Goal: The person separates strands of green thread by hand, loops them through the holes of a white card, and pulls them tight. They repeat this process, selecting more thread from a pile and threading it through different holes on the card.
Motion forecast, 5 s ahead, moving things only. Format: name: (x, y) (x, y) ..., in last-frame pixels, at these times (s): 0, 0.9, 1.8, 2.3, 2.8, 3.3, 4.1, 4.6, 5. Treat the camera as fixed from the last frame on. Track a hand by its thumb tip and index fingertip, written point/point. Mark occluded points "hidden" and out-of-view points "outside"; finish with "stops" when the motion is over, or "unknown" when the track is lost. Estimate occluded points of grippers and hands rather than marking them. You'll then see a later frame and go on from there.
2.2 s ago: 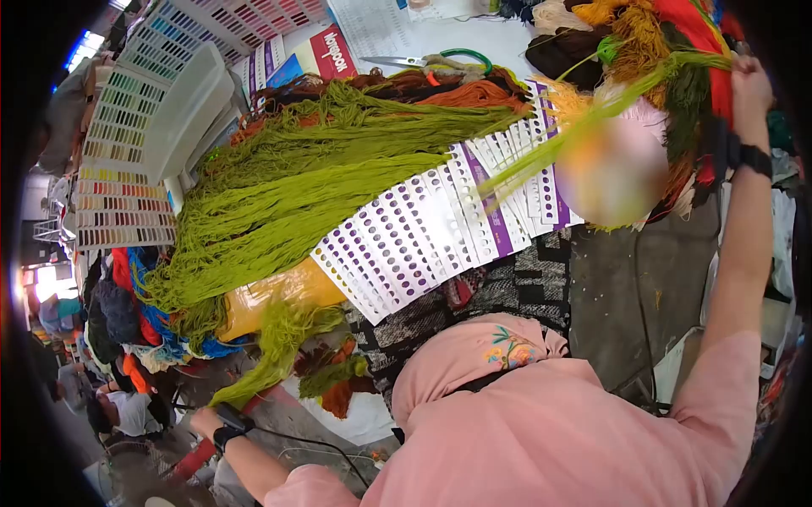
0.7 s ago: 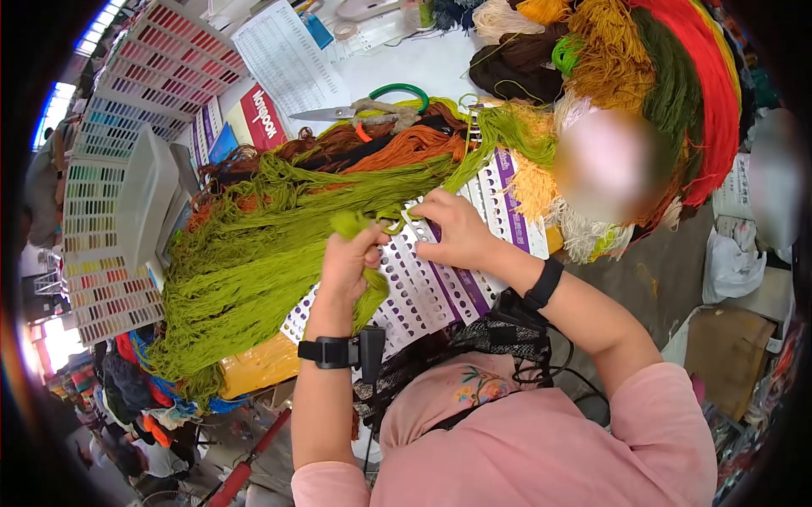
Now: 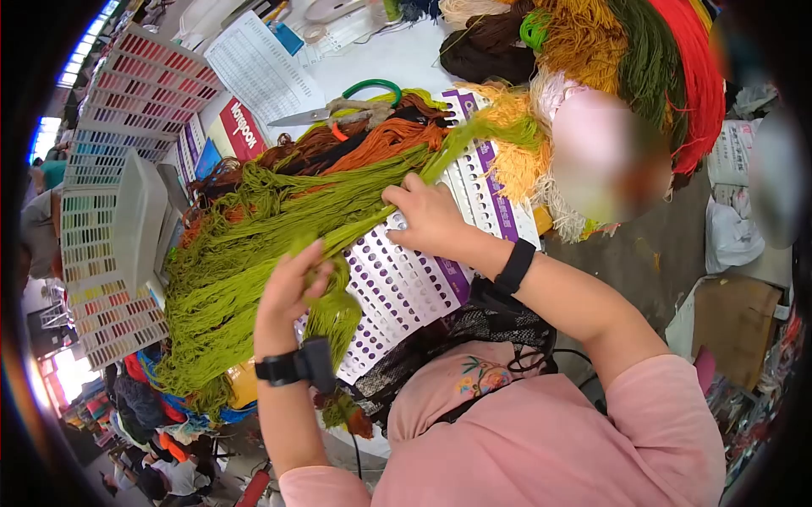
green thread bundle: (330, 304) (291, 331) (226, 394) (306, 395) (294, 415) stops
green thread strands: (412, 190) (315, 254) (275, 292) hidden hidden hidden hidden hidden hidden
white card with holes: (416, 269) (408, 278) (409, 278) (348, 322) hidden hidden hidden hidden hidden
left hand: (311, 241)/(316, 252) (221, 289)/(230, 287) (163, 375)/(169, 371) (283, 391)/(309, 355) (297, 404)/(299, 385) (288, 406)/(301, 390) (292, 411)/(300, 386) (301, 405)/(295, 389) (294, 405)/(296, 390)
right hand: (396, 235)/(392, 199) (391, 230)/(389, 198) (391, 228)/(388, 201) (318, 380)/(321, 382) (315, 395)/(315, 399) (321, 411)/(321, 412) (304, 412)/(306, 412) (312, 409)/(316, 413) (312, 407)/(315, 410)

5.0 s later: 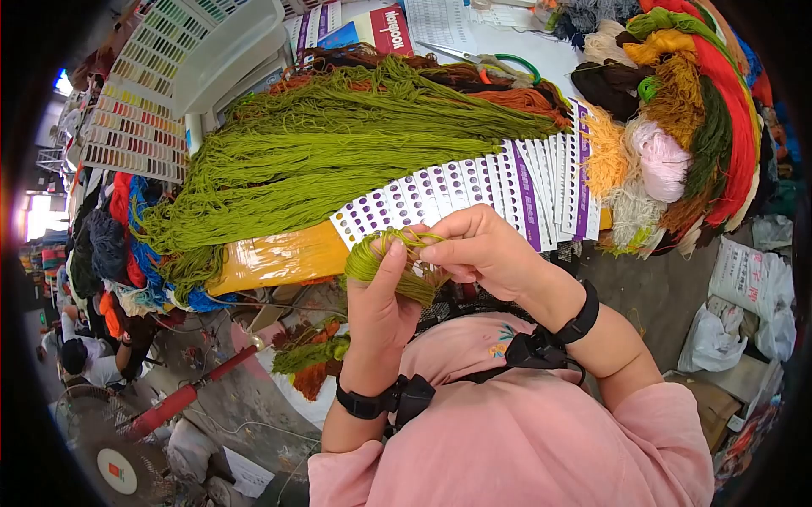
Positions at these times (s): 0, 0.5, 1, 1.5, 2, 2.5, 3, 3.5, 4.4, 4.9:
green thread bundle: (383, 262) (383, 259) (387, 256) (392, 255) (404, 265) (406, 267) (409, 268) (404, 265) (272, 318) (431, 176)
green thread strands: hidden hidden hidden hidden hidden (455, 232) (453, 225) (448, 226) (642, 128) (657, 100)
left hand: (396, 245)/(406, 230) (399, 245)/(405, 229) (397, 240)/(403, 228) (397, 236)/(407, 224) (372, 236)/(416, 223) (367, 234)/(422, 218) (374, 235)/(430, 213) (380, 239)/(414, 224) (181, 368)/(182, 369) (446, 123)/(456, 127)
right hand: (428, 250)/(423, 258) (426, 247)/(421, 250) (432, 238)/(434, 243) (434, 242)/(437, 245) (448, 230)/(439, 235) (444, 257)/(444, 263) (440, 243)/(429, 247) (434, 245)/(428, 250) (762, 96)/(763, 104) (584, 113)/(582, 115)

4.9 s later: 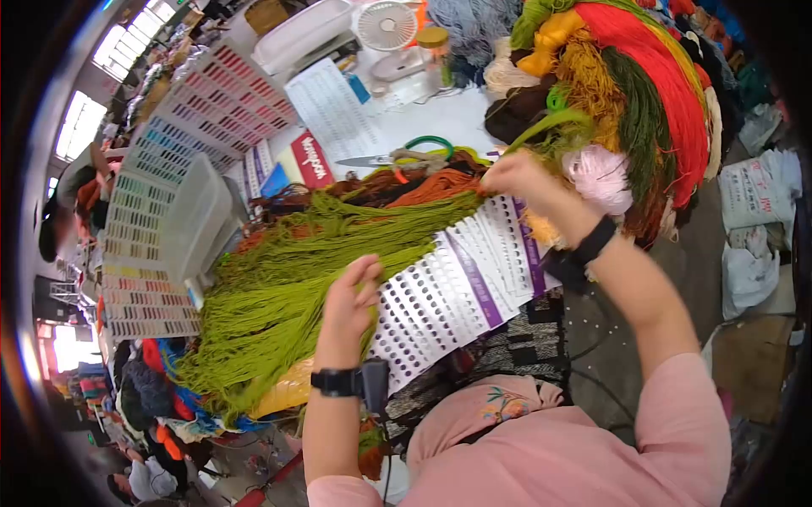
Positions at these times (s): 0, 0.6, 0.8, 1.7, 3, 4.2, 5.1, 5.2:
green thread bundle: (365, 311) (411, 242) (423, 241) (415, 247) (333, 384) (357, 399) (366, 399) (364, 399)
green thread strands: (552, 127) (508, 161) (508, 160) (500, 180) (340, 310) hidden hidden hidden
white card with holes: (469, 281) (474, 277) (482, 274) (480, 285) (475, 297) (414, 328) hidden hidden
left hand: (361, 261)/(373, 258) (454, 237)/(455, 243) (455, 245)/(453, 255) (431, 243)/(431, 248) (311, 361)/(326, 351) (342, 389)/(371, 365) (344, 387)/(381, 359) (345, 388)/(375, 360)
right hand: (486, 183)/(487, 184) (468, 229)/(474, 222) (471, 226)/(478, 218) (461, 256)/(458, 235) (445, 272)/(443, 250) (389, 382)/(385, 383) (377, 396)/(375, 398) (380, 393)/(375, 396)

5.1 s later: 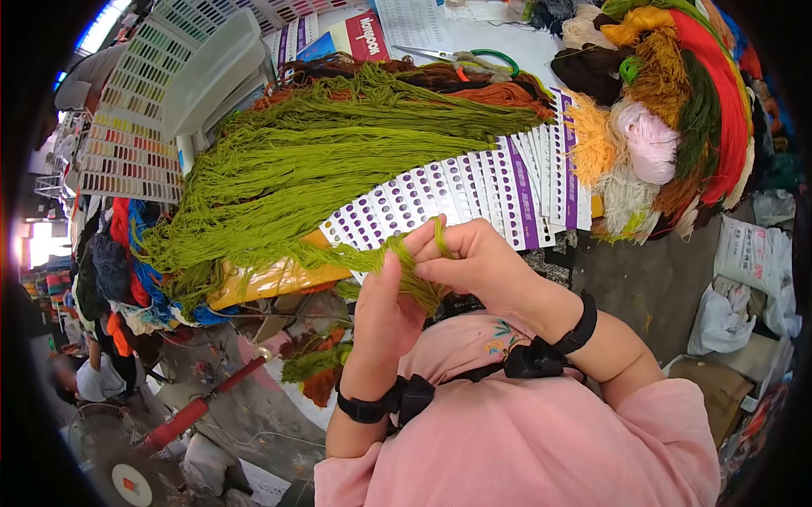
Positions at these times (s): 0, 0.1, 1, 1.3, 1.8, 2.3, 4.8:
green thread bundle: (403, 271) (399, 271) (387, 267) (390, 265) (396, 264) (399, 260) (265, 269)
green thread strands: (440, 237) (442, 234) (455, 232) (455, 227) (458, 229) (460, 220) (673, 175)
left hand: (381, 247)/(432, 225) (377, 251)/(422, 226) (409, 260)/(405, 237) (408, 257)/(406, 239) (412, 258)/(407, 240) (416, 250)/(416, 232) (235, 222)/(240, 209)
right hand: (422, 267)/(416, 272) (428, 264)/(419, 267) (441, 257)/(438, 261) (441, 253)/(437, 253) (439, 260)/(437, 258) (453, 243)/(451, 242) (712, 93)/(709, 90)

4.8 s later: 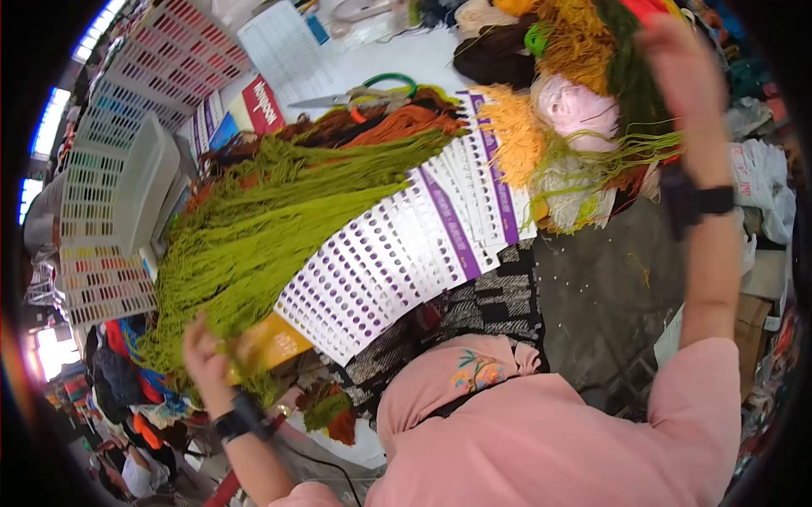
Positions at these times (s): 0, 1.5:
green thread bundle: (241, 357) (380, 199)
green thread strands: (609, 158) (521, 174)
left hand: (203, 326)/(203, 311) (396, 175)/(402, 183)
right hand: (636, 38)/(631, 35) (439, 194)/(435, 171)

